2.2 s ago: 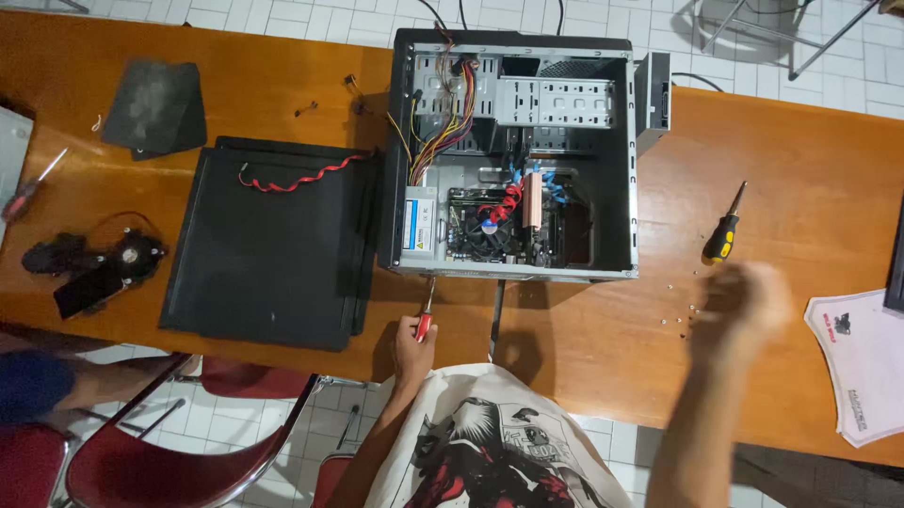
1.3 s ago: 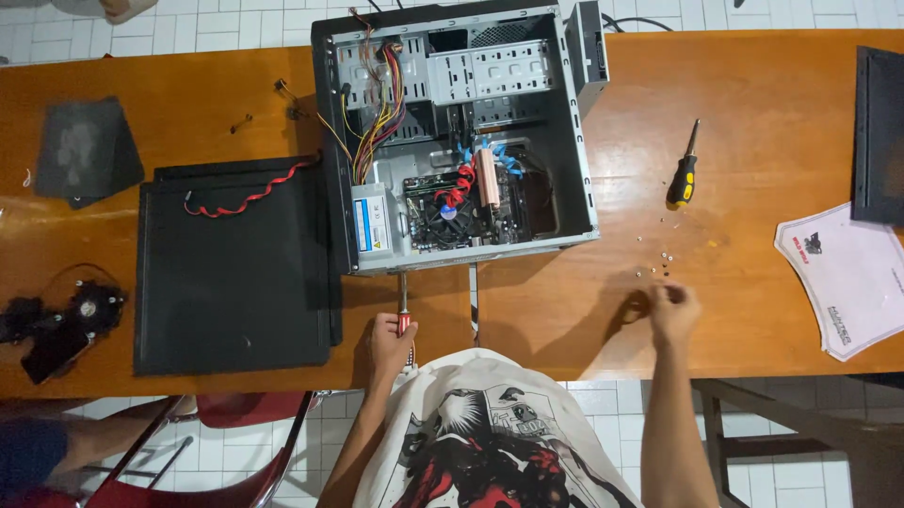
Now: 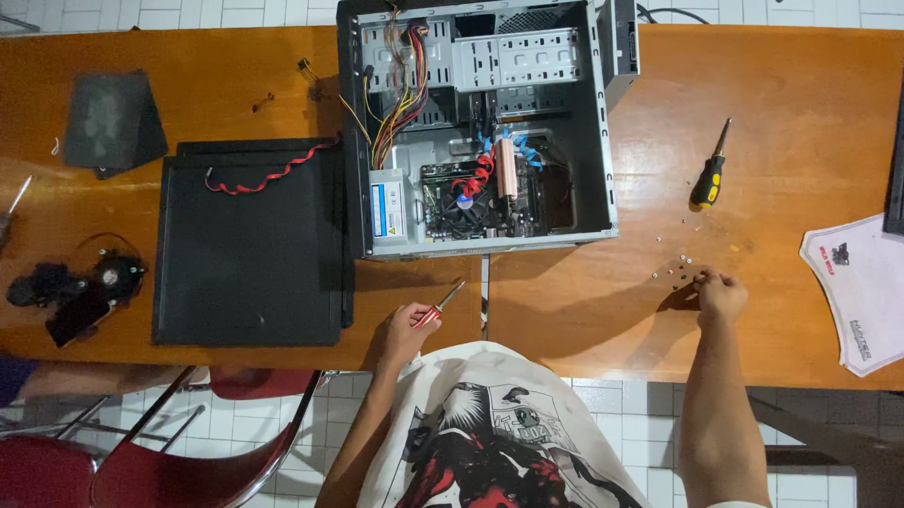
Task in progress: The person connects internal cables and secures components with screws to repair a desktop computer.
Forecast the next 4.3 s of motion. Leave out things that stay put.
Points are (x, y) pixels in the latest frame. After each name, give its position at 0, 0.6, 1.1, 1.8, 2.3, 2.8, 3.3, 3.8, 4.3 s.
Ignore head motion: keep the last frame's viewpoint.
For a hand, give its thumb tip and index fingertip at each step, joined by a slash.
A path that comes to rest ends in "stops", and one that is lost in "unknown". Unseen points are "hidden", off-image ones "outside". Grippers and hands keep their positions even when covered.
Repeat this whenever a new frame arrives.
red-handled screwdriver with flag pattern: (434, 312) (432, 312) (433, 320) (426, 323) (422, 326) (445, 309) stops
small metal screw: hidden (683, 274) (594, 282) (457, 296) (419, 276) (388, 260) (384, 259) (381, 258) hidden
left hand: (438, 322)/(430, 313) (437, 320)/(432, 310) (438, 328)/(429, 312) (454, 298)/(460, 298) (399, 290)/(406, 287) (389, 261)/(390, 258) (382, 258)/(385, 257) (380, 254)/(381, 256) (373, 265)/(378, 260)
right hand: (709, 271)/(704, 271) (686, 273)/(691, 273) (681, 265)/(684, 270) (462, 305)/(462, 299) (430, 329)/(430, 317) (441, 315)/(447, 301) (445, 312)/(453, 294) stops

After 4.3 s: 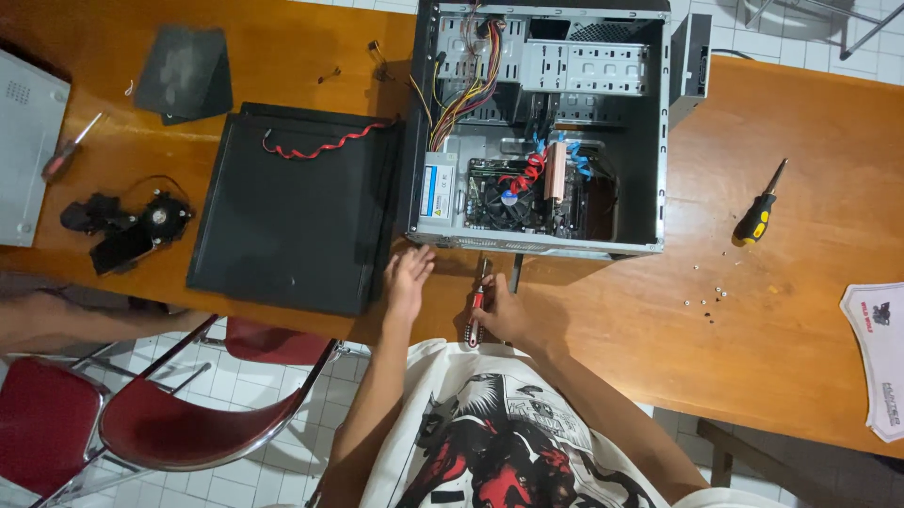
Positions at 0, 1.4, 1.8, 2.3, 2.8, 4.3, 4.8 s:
red-handled screwdriver with flag pattern: (477, 301) (569, 309) (584, 306) stops
small metal screw: hidden (530, 300) (544, 308) (634, 310) (720, 312) hidden hidden
left hand: (410, 250)/(415, 247) (529, 301)/(530, 298) (539, 306)/(541, 310) (527, 315)/(526, 316) (525, 309)/(525, 306) (468, 163)/(448, 135) (471, 166)/(465, 111)
right hand: (475, 308)/(485, 284) (560, 312)/(584, 290) (549, 313)/(545, 306) (641, 301)/(644, 297) (722, 311)/(729, 307) (640, 193)/(652, 173) (633, 194)/(648, 179)

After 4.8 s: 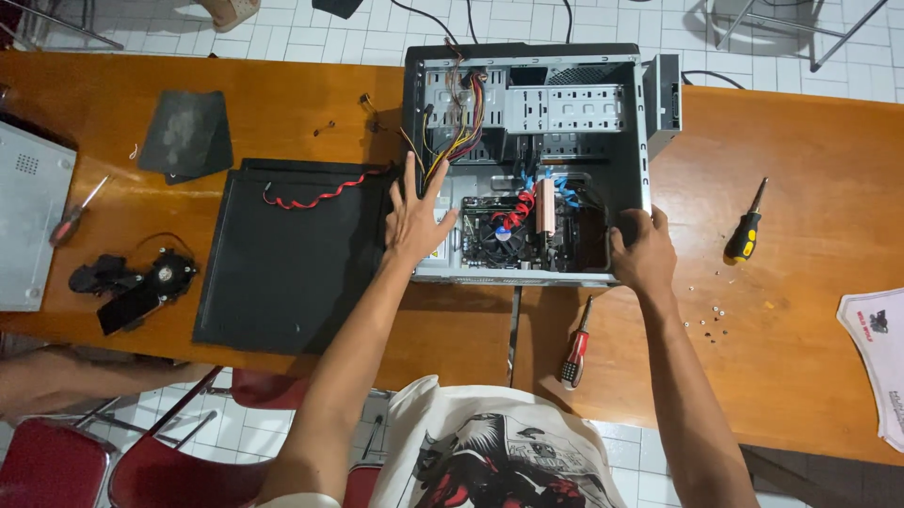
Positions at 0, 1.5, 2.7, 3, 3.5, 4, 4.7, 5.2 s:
multicolored power cable bundle: (470, 134) (505, 160) (498, 179) (498, 180) (506, 172) (504, 174) (501, 175) (489, 147)
left hand: (455, 214)/(444, 164) (451, 218)/(423, 167) (452, 220)/(441, 187) (452, 219)/(438, 186) (450, 219)/(440, 183) (452, 220)/(438, 184) stops
right hand: (614, 230)/(626, 214) (523, 171)/(528, 158) (551, 224)/(557, 216) (549, 230)/(555, 222) (554, 220)/(560, 216) (550, 224)/(556, 216) (550, 226)/(555, 217) (521, 196)/(512, 175)

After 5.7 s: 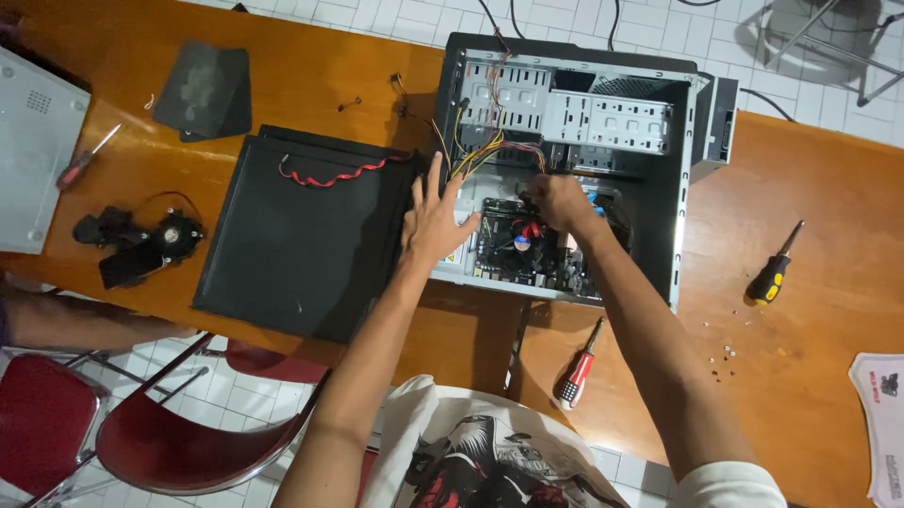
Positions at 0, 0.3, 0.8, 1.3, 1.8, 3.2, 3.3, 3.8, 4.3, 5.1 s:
multicolored power cable bundle: (517, 147) (516, 148) (513, 156) (509, 156) (511, 155) (509, 159) (509, 160) (509, 164) (506, 168) (499, 171)
right hand: (537, 196)/(535, 191) (527, 196)/(530, 192) (542, 200)/(541, 200) (542, 200)/(545, 205) (542, 202)/(546, 206) (539, 206)/(547, 210) (541, 207)/(547, 209) (536, 208)/(540, 210) (531, 205)/(534, 207) (528, 216)/(530, 218)

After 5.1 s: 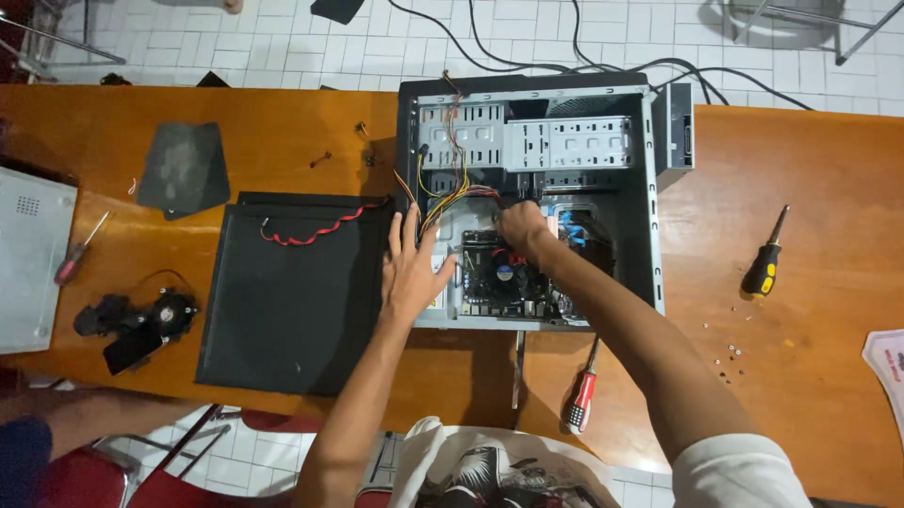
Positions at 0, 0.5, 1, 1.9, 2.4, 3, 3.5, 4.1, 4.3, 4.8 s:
left hand: (454, 260)/(437, 226) (450, 260)/(433, 227) (450, 260)/(432, 223) (450, 263)/(434, 227) (452, 267)/(435, 230) (451, 267)/(435, 228) (468, 262)/(465, 238) (513, 237)/(513, 226) (514, 238)/(509, 236) (512, 240)/(506, 238)
right hand: (510, 232)/(513, 233) (506, 235)/(509, 235) (505, 231)/(510, 231) (502, 237)/(501, 237) (503, 237)/(505, 238) (506, 235)/(511, 235) (606, 264)/(606, 259) (609, 264)/(610, 264) stops

